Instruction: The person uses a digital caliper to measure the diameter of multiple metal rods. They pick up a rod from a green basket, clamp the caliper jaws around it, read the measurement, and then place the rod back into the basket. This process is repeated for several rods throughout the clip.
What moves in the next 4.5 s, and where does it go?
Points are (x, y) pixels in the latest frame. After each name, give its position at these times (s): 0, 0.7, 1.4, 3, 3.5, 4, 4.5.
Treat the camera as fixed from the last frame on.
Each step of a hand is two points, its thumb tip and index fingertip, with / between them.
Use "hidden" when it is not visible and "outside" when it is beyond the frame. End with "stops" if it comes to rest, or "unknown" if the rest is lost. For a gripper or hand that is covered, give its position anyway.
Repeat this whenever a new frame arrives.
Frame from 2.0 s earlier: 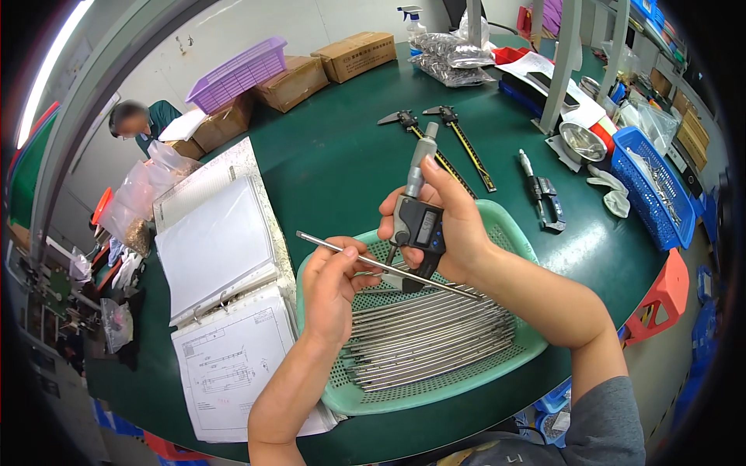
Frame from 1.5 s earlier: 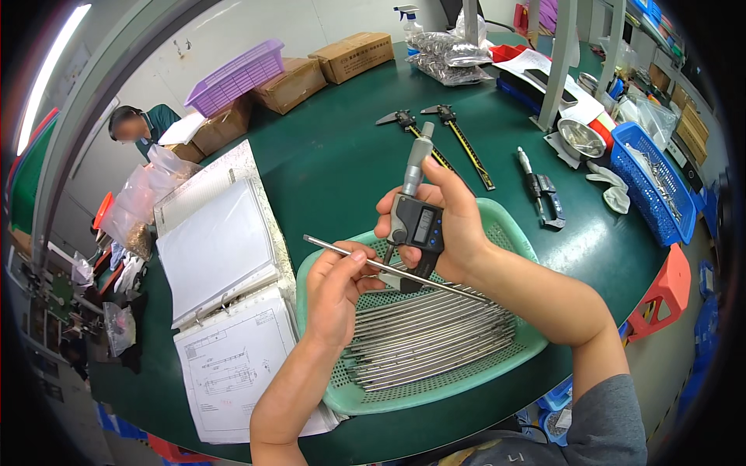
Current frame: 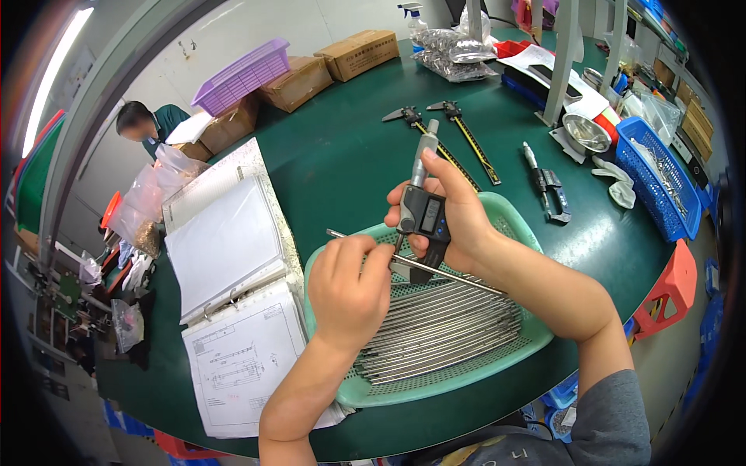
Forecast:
steel rod: (415, 264) (300, 246) (353, 254) (351, 255) (359, 255) (349, 251) (346, 250)
left hand: (377, 261)/(383, 250) (367, 252)/(352, 247) (382, 258)/(375, 247) (382, 260)/(376, 253) stops

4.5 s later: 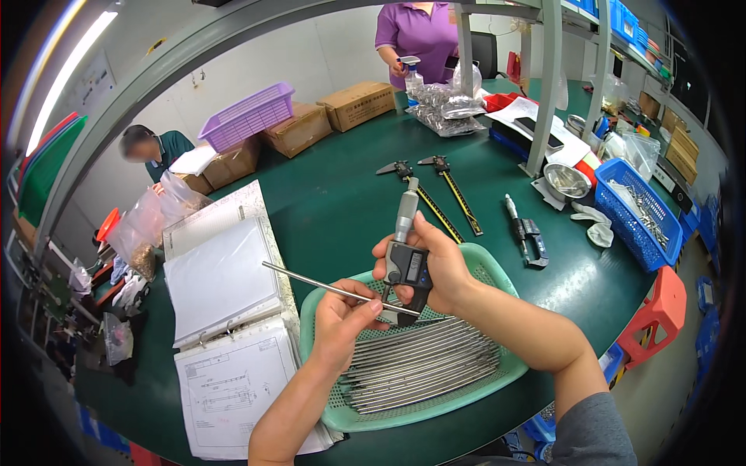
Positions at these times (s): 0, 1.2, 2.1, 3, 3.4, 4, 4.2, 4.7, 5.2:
steel rod: (342, 291) (335, 287) (327, 286) (323, 285) (324, 286) (319, 286) stops
left hand: (376, 301)/(370, 295) (373, 299)/(360, 287) (377, 301)/(365, 290) (371, 299)/(355, 286) (370, 299)/(354, 287) (366, 296)/(350, 286) (364, 297)/(348, 287) stops

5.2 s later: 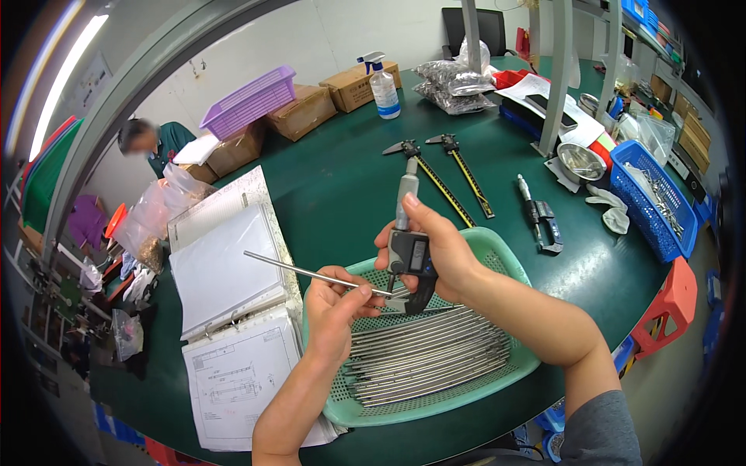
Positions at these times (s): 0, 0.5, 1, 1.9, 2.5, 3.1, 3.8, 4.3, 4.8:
digital micrometer: (408, 245) (415, 186) (450, 156) (439, 172) (435, 176) (437, 173) (437, 179) (433, 183) (448, 194)
steel rod: (319, 276) (312, 249) (386, 292) hidden hidden hidden hidden hidden hidden
steel rod: hidden hidden hidden (412, 314) (409, 317) (402, 277) hidden hidden hidden
steel rod: hidden hidden hidden hidden hidden hidden (420, 311) (418, 286) hidden
left hand: (364, 285)/(348, 276) (347, 291)/(330, 261) (347, 308)/(352, 301) (404, 327)/(403, 319) (402, 322)/(400, 317) (388, 291)/(388, 285) (417, 316)/(420, 302) (412, 298)/(413, 290) (418, 325)/(415, 318)
right hand: (414, 193)/(383, 243) (448, 198)/(439, 199) (473, 158)/(458, 165) (460, 157)/(433, 175) (455, 159)/(432, 185) (457, 157)/(428, 175) (455, 157)/(428, 177) (452, 160)/(424, 184) (458, 162)/(428, 184)

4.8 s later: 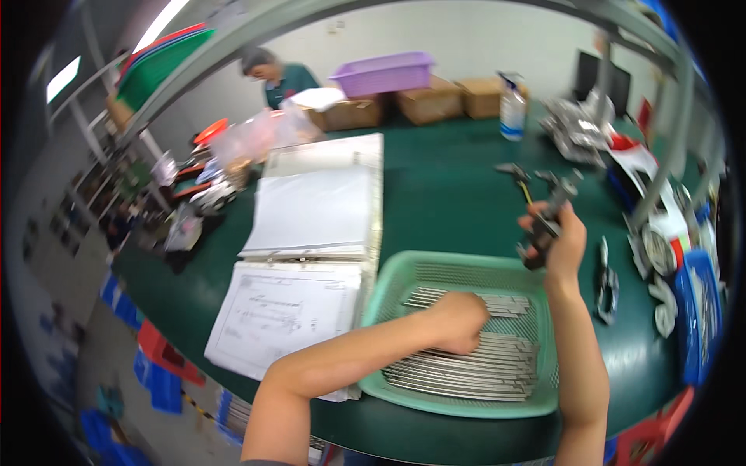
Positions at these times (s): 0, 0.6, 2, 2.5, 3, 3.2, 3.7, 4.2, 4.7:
digital micrometer: (548, 224) (539, 236) (522, 245) stops
steel rod: hidden (433, 210) (420, 226) (429, 226) stops
left hand: (470, 332)/(470, 325) (416, 193)/(423, 193) (464, 251)/(460, 243) (472, 262)/(466, 250) stops
right hand: (566, 200)/(535, 209) (544, 213)/(528, 218) (538, 210)/(506, 230) (545, 208)/(503, 229) stops

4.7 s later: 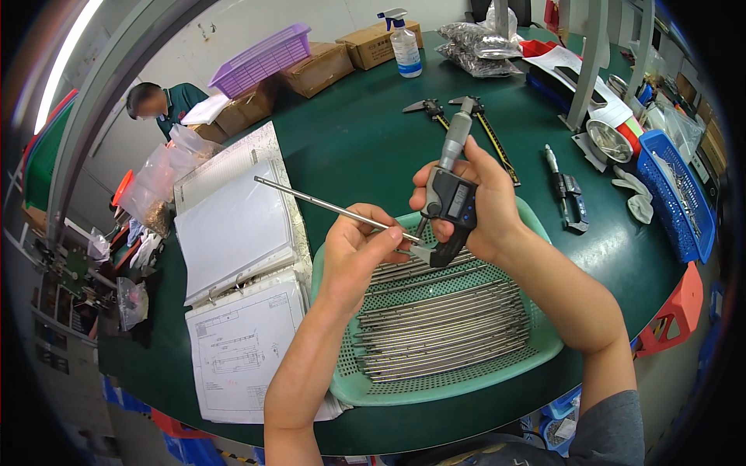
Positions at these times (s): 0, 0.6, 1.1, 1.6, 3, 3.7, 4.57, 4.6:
steel rod: (338, 209) (340, 209) (350, 211) (356, 216) (364, 217) (368, 218) (379, 223) (381, 225)
left hand: (397, 228)/(390, 221) (393, 226)/(391, 224) (404, 231)/(402, 225) (379, 219)/(385, 220) (396, 226)/(397, 224) (400, 231)/(401, 226) stops

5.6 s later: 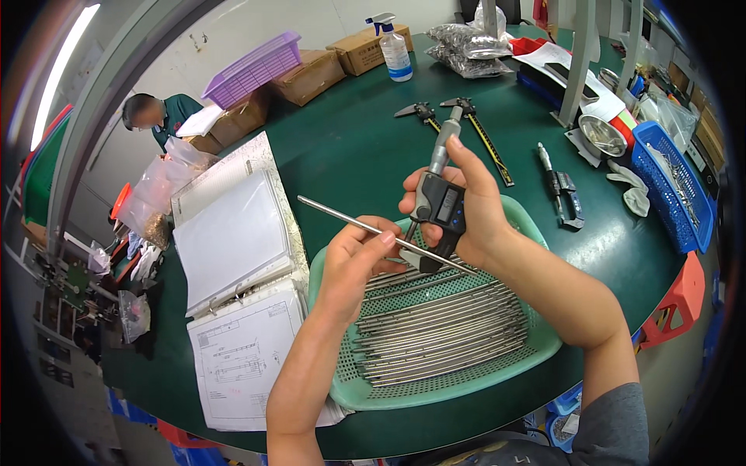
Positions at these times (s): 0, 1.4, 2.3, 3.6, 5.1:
digital micrometer: (441, 195) (438, 196) (439, 196) (439, 197) (500, 146)
steel rod: (387, 236) (402, 240) (407, 245) (422, 253) (353, 251)
left hand: (385, 231)/(392, 230) (379, 227)/(385, 225) (374, 228)/(380, 224) (381, 230)/(386, 228) (328, 219)/(337, 210)
right hand: (457, 137)/(414, 185) (456, 145)/(414, 181) (456, 141)/(412, 185) (459, 143)/(414, 186) (517, 107)/(488, 122)

